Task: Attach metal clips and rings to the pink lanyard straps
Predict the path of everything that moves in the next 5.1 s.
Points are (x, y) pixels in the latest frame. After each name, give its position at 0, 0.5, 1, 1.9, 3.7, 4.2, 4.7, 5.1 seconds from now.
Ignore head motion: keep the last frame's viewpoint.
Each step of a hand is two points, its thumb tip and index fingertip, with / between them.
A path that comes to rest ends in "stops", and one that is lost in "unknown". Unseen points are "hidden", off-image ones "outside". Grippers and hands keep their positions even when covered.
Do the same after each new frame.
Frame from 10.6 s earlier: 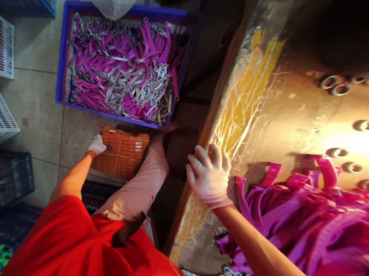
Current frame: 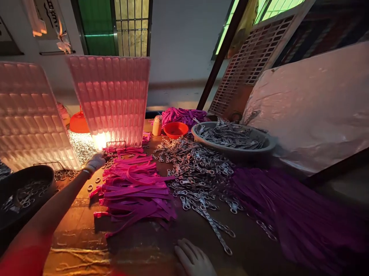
pile of bright pink lanyard straps: (135, 192) (135, 192) (135, 192) hidden (143, 191) (143, 191) (144, 189) (145, 192)
left hand: (113, 158)/(110, 160) (117, 144)/(117, 144) (144, 156)/(142, 153) unknown
right hand: (180, 261)/(174, 248) (185, 257)/(177, 246) (182, 258)/(176, 245) (183, 257)/(177, 244) (183, 254)/(178, 243) (183, 255)/(177, 243) (183, 253)/(177, 242) (183, 250)/(178, 242)

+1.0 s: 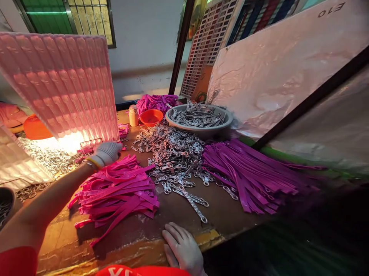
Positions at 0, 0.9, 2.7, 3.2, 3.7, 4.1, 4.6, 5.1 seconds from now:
pile of bright pink lanyard straps: (117, 193) hidden (122, 192) (122, 192) (123, 189) (124, 193) (124, 193) (128, 193)

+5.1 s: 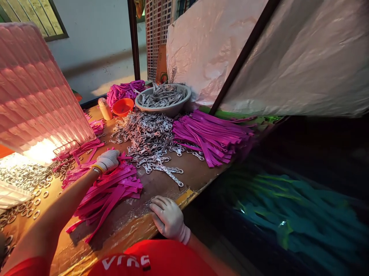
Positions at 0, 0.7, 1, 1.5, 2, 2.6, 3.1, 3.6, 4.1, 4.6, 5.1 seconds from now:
pile of bright pink lanyard straps: (110, 186) (98, 188) (98, 188) (98, 188) (81, 191) (74, 182) (74, 177) (69, 201) (60, 203) (56, 199) (57, 203)
string of metal clips: (174, 178) (174, 178) (174, 178) (158, 169) hidden hidden hidden hidden hidden hidden hidden
left hand: (118, 161)/(118, 159) (74, 166)/(72, 163) (62, 185)/(71, 177) (101, 216)/(99, 191) (100, 200)/(104, 178) (95, 206)/(97, 181) (97, 205)/(98, 181) (98, 205)/(102, 184) (101, 209)/(104, 182) (97, 203)/(94, 182) (97, 200)/(97, 180)
right hand: (152, 213)/(149, 208) (151, 213)/(148, 209) (153, 204)/(150, 200) (160, 174)/(161, 170) (163, 152)/(165, 144) (108, 149)/(108, 144) (117, 143)/(118, 139) (127, 159)/(127, 154) (90, 166)/(90, 162) unknown

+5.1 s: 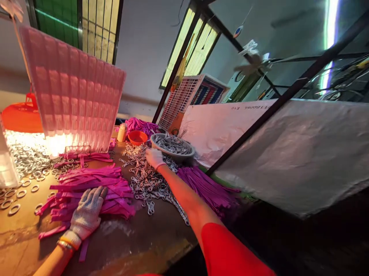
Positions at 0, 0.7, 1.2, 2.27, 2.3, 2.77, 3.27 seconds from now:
pile of bright pink lanyard straps: (89, 195) (98, 207) (98, 212) (104, 211) (103, 210) (108, 200) (104, 198)
left hand: (94, 212)/(106, 190) (86, 226)/(99, 208) (96, 200)/(106, 178) (97, 252)/(115, 219) (97, 244)/(114, 213) (106, 220)/(117, 195) (102, 244)/(115, 213)

